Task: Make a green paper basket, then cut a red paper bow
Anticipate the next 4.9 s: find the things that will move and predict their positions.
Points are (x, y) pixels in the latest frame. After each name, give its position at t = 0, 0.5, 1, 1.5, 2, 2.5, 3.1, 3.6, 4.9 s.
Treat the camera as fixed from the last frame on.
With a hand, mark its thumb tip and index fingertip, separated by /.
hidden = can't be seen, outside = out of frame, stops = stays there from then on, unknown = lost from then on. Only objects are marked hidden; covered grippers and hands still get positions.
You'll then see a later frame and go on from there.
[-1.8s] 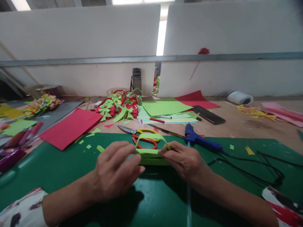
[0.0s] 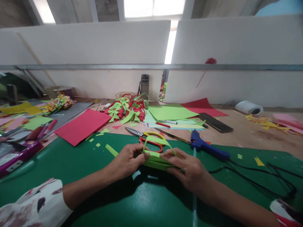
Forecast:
green paper basket: (158, 161) (164, 139) (152, 132) (150, 121) (162, 133) (163, 134) (163, 132) (164, 133) (165, 136)
left hand: (150, 154)/(152, 159) (159, 134)/(161, 136) (155, 124)/(152, 123) (155, 126)/(145, 106) (157, 142)/(160, 114) (159, 144)/(162, 118) (159, 136)/(159, 136) (162, 138)/(162, 135) (160, 134)/(162, 140)
right hand: (169, 166)/(158, 158) (171, 141)/(166, 134) (160, 140)/(153, 129) (162, 153)/(157, 142) (169, 141)/(159, 130) (169, 138)/(163, 123) (170, 137)/(166, 121) (171, 138)/(163, 125) (172, 138)/(163, 125)

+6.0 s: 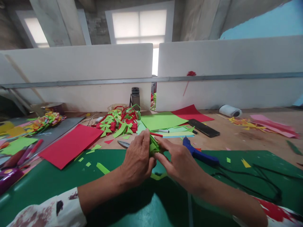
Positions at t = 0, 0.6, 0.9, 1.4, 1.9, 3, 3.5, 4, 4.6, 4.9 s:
green paper basket: (153, 148) (156, 149) (156, 149) (152, 150) (153, 151) (151, 147) (153, 146) (153, 148) (151, 160) (148, 162)
left hand: (152, 156)/(151, 129) (156, 156)/(154, 134) (155, 154)/(154, 132) (152, 156)/(148, 126) (152, 156)/(151, 132) (154, 155)/(142, 127) (158, 152)/(143, 125) (155, 159)/(142, 130) (136, 162)/(138, 160) (139, 172)/(141, 170)
right hand: (157, 153)/(151, 138) (160, 155)/(150, 138) (157, 154)/(152, 134) (161, 142)/(158, 129) (159, 146)/(155, 133) (162, 160)/(152, 135) (161, 158)/(151, 140) (157, 153)/(149, 143) (155, 155)/(149, 156) (155, 157)/(148, 158)

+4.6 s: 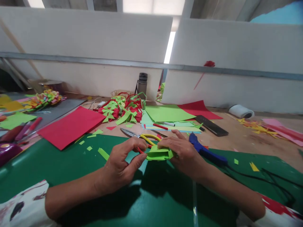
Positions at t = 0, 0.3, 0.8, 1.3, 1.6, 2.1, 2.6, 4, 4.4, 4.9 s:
green paper basket: (159, 153) (158, 155) (158, 159) (159, 153) (162, 161) (154, 153) (151, 149) (160, 157) (160, 159) (159, 161)
left hand: (144, 154)/(147, 152) (148, 165)/(150, 164) (148, 169)/(152, 168) (149, 159)/(152, 154) (157, 164)/(156, 150) (145, 139)/(147, 140) (141, 140)/(145, 139) (151, 149)/(145, 141) (150, 152)/(150, 143) (147, 153)/(151, 152)
right hand: (164, 149)/(158, 149) (165, 151)/(157, 151) (161, 155)/(155, 153) (163, 155)/(152, 131) (167, 162)/(152, 132) (182, 137)/(180, 125) (173, 151)/(174, 153) (171, 155)/(168, 136) stops

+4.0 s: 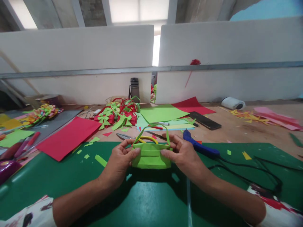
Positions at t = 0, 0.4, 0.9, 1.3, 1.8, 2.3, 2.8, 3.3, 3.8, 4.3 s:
green paper basket: (151, 156) (151, 158) (152, 160) (152, 160) (152, 157) (152, 158) (153, 161) stops
left hand: (142, 149)/(138, 143) (141, 152)/(141, 144) (140, 154)/(143, 153) (140, 154)/(143, 155) (137, 153)/(137, 146) (137, 153)/(141, 148) (139, 153)/(142, 152) (141, 154)/(145, 152) (141, 155)/(145, 160) (139, 158)/(142, 157)
right hand: (160, 153)/(158, 135) (160, 154)/(158, 133) (160, 155)/(157, 134) (160, 154)/(157, 134) (160, 150)/(161, 129) (160, 152)/(153, 145) (161, 151)/(158, 153) (162, 150)/(160, 155) (161, 153)/(159, 160) (163, 151)/(161, 156)

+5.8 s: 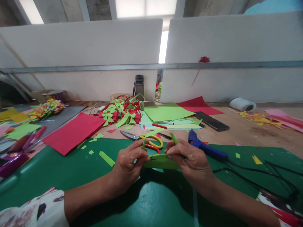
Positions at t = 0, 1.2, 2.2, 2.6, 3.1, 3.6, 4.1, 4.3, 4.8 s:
green paper basket: (159, 161) (160, 156) (150, 162) (148, 152) (146, 152) (147, 153) (150, 153) (154, 144) (157, 140)
left hand: (148, 155)/(150, 162) (154, 164)/(155, 143) (152, 157)/(163, 151) (143, 140)/(157, 144) (140, 139)/(155, 142) (141, 141)/(156, 144) (143, 143)/(155, 146) (138, 136)/(147, 142) (143, 147)/(140, 148)
right hand: (169, 153)/(167, 158) (169, 139)/(166, 145) (163, 153)/(152, 147) (169, 145)/(163, 134) (166, 149)/(164, 153) (167, 150)/(163, 150) (167, 155)/(172, 159) (168, 147)/(173, 151) (170, 142)/(174, 146)

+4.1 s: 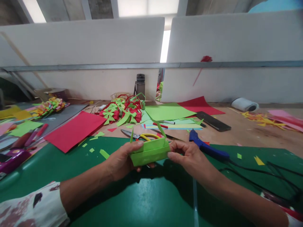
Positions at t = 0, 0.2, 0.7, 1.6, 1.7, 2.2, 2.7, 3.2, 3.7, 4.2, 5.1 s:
green paper basket: (150, 152) (155, 143) (157, 139) (155, 139) (155, 139) (155, 139) (155, 141) (153, 159) (155, 161) (149, 160) (150, 157)
left hand: (144, 142)/(155, 145) (138, 135)/(147, 141) (143, 146)/(140, 147) (143, 146)/(139, 147) (142, 146)/(139, 147) (141, 147)/(138, 147) (142, 145)/(137, 147) (133, 165)/(134, 170) (134, 165)/(133, 173) (136, 165)/(134, 173) (135, 165)/(137, 170)
right hand: (168, 154)/(172, 158) (169, 146)/(173, 151) (170, 142)/(175, 146) (170, 145)/(172, 150) (169, 144)/(171, 149) (168, 146)/(170, 148) (170, 150)/(173, 156) (173, 169)/(179, 174) (174, 160)/(172, 163) (156, 155)/(155, 154) (153, 170)/(146, 154)

